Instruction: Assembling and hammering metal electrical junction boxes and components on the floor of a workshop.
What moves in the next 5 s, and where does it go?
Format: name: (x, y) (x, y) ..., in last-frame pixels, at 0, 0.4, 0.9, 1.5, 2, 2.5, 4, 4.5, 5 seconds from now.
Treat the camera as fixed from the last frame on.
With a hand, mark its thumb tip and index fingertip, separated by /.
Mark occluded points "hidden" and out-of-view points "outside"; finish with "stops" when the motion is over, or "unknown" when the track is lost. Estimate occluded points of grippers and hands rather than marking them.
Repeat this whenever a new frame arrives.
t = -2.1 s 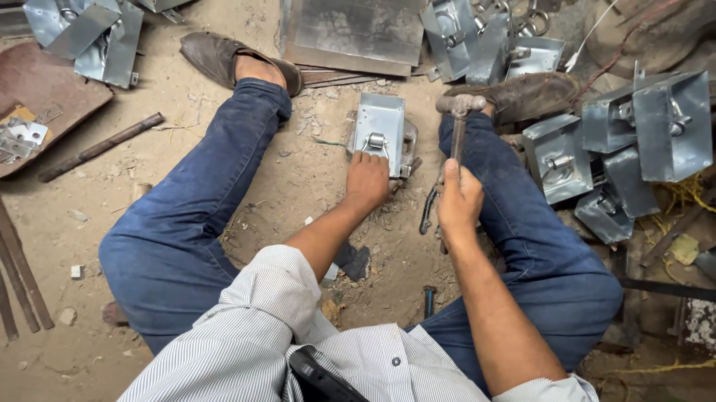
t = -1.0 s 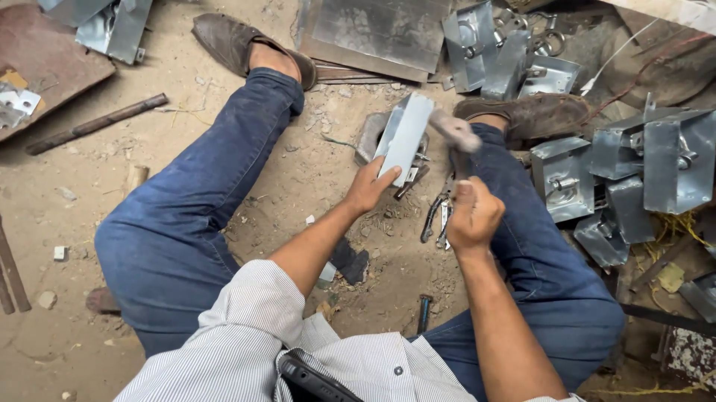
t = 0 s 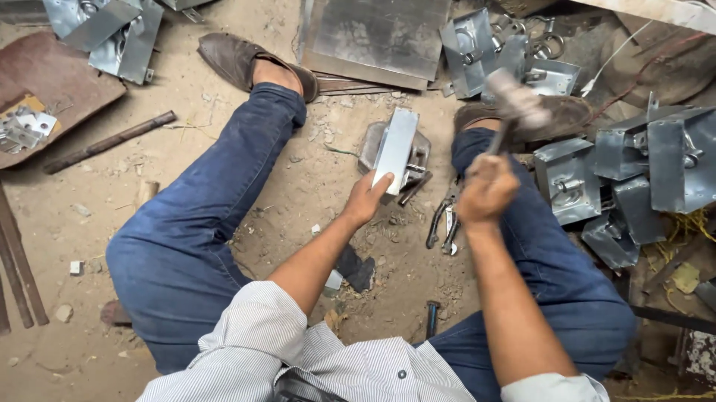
ball-peen hammer: (502, 134) (473, 137) (504, 125) (489, 129) (491, 130) (487, 130) (490, 132) stops
galvanized metal box with ring latch: (395, 150) (400, 159) (403, 149) (403, 147) (403, 149) (402, 149) (403, 152) (397, 102) outside
left hand: (389, 176)/(390, 174) (396, 182)/(390, 178) (408, 198)/(388, 181) (407, 197)/(390, 182) (405, 195)/(390, 182) (405, 194)/(391, 183) (393, 193)/(395, 187) (393, 150)/(391, 132) (325, 29)/(328, 24)
right hand: (487, 154)/(471, 165) (471, 152)/(458, 173) (501, 142)/(481, 165) (488, 144)/(472, 167) (487, 146)/(472, 168) (485, 145)/(469, 168) (487, 146)/(473, 168) (488, 151)/(479, 176) (490, 151)/(482, 175)

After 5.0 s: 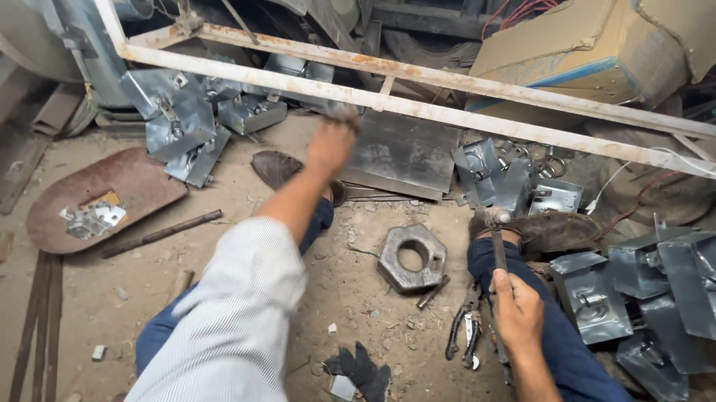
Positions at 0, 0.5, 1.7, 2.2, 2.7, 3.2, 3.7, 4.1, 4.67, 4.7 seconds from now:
ball-peen hammer: (500, 259) (435, 286) (431, 289) (431, 289) hidden hidden hidden hidden hidden hidden
galvanized metal box with ring latch: (304, 83) hidden (301, 68) hidden hidden hidden hidden hidden hidden hidden
galvanized metal box with ring latch: (478, 171) (478, 171) (484, 154) (453, 192) (405, 257) (381, 274) (409, 292) (435, 305) (458, 316) (457, 313)
left hand: (347, 148)/(350, 144) (379, 332)/(378, 299) (362, 331)/(363, 317) (383, 327)/(382, 317) (361, 268)/(383, 274) (382, 288)/(379, 264) (405, 317)/(394, 273) (391, 335)/(418, 288) (379, 278)/(376, 267) (385, 283)/(378, 272)
right hand: (500, 270)/(494, 292) (424, 288)/(431, 294) (479, 179)/(484, 176) (460, 208)/(458, 203) (432, 280)/(423, 271) (423, 280)/(414, 274) (397, 314)/(437, 280) (443, 310)/(451, 289) (500, 300)/(437, 277) (503, 300)/(439, 276)

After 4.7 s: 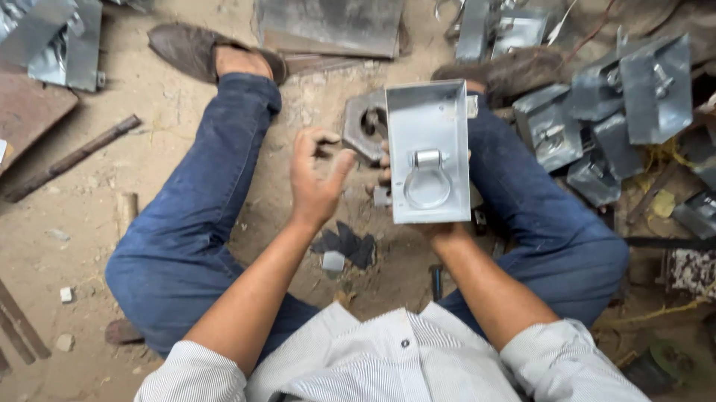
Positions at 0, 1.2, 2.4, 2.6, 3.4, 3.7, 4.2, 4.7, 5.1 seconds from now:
ball-peen hammer: hidden hidden (386, 148) (389, 156) (445, 143) (431, 145) (428, 127) (444, 80) (480, 113)
galvanized metal box with ring latch: (428, 152) (417, 171) (329, 167) (333, 152) (370, 120) (386, 121) stops
left hand: (347, 148)/(338, 140) (346, 156)/(323, 123) (294, 152)/(305, 159) (297, 142)/(308, 143) (349, 125)/(330, 99) (359, 137)/(354, 102) (356, 136)/(348, 103) stops
right hand: (468, 139)/(402, 131) (433, 149)/(378, 158) (396, 157)/(405, 158) (389, 181)/(401, 157) (447, 152)/(436, 170) (430, 153)/(423, 172) (426, 140)/(421, 159) (441, 104)/(436, 125) (478, 123)/(465, 151)

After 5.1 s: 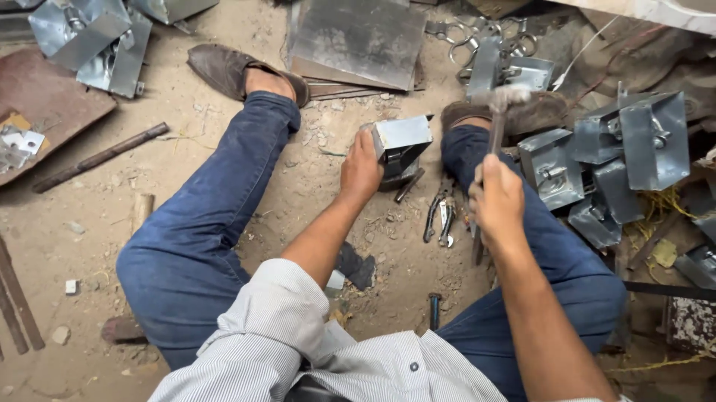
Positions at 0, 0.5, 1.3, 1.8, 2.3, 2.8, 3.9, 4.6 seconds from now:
ball-peen hammer: (494, 147) (490, 169) (484, 166) (484, 164) (480, 163) (477, 164) (471, 168) (472, 165)
left hand: (371, 159)/(368, 127) (372, 132)/(367, 123) (399, 119)/(387, 115) (385, 109)/(383, 110) (391, 156)/(378, 153) (388, 174)/(389, 172) (387, 175)/(387, 172) (410, 131)/(413, 127)
right hand: (492, 156)/(478, 180) (485, 170)/(476, 189) (478, 165)/(472, 184) (478, 164)/(471, 181) (473, 166)/(467, 182) (470, 166)/(462, 179) (465, 168)/(458, 185) (464, 169)/(455, 183)

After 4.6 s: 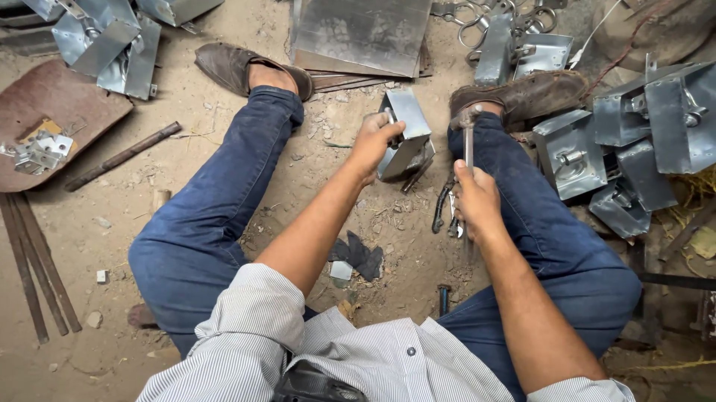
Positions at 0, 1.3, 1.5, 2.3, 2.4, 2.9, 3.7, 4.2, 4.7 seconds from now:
ball-peen hammer: (469, 159) (433, 135) (477, 79) (461, 171) (469, 169) (499, 153) stops
galvanized metal box with ring latch: (404, 132) (386, 132) (384, 132) (388, 130) (395, 127) (391, 109) (395, 123) stops
left hand: (404, 126)/(409, 121) (392, 164)/(366, 134) (392, 166)/(365, 135) (394, 163)/(369, 134) (410, 152)/(384, 115) (408, 140)/(408, 125) (399, 161)/(398, 158) (407, 185)/(387, 162) (379, 93)/(366, 75)
right hand: (460, 163)/(453, 178) (437, 149)/(438, 159) (481, 98)/(467, 130) (461, 181)/(459, 206) (472, 177)/(463, 200) (499, 158)/(485, 183) stops

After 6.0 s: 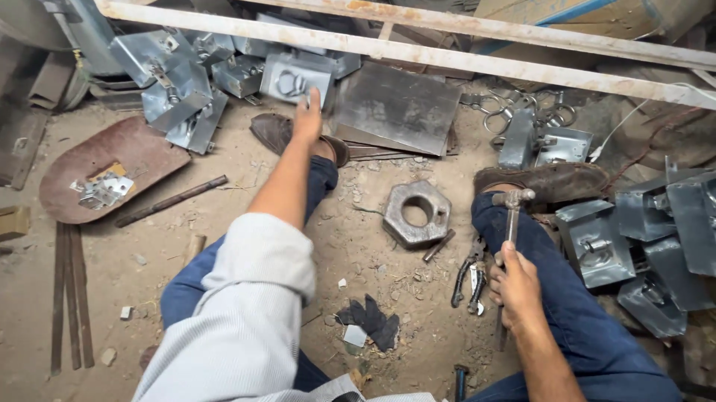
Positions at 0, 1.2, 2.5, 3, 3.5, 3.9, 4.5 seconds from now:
ball-peen hammer: (510, 240) (434, 244) stops
galvanized metal box with ring latch: (298, 78) (287, 89) stops
left hand: (318, 91)/(311, 92) (387, 277)/(388, 253) (380, 278)/(382, 256) (381, 279)/(381, 257) (378, 279)/(378, 257) (373, 272)/(375, 251) (368, 256)/(379, 245)
right hand: (508, 242)/(498, 263) (433, 277)/(440, 258) outside/(625, 324) (573, 373)/(547, 331) unknown

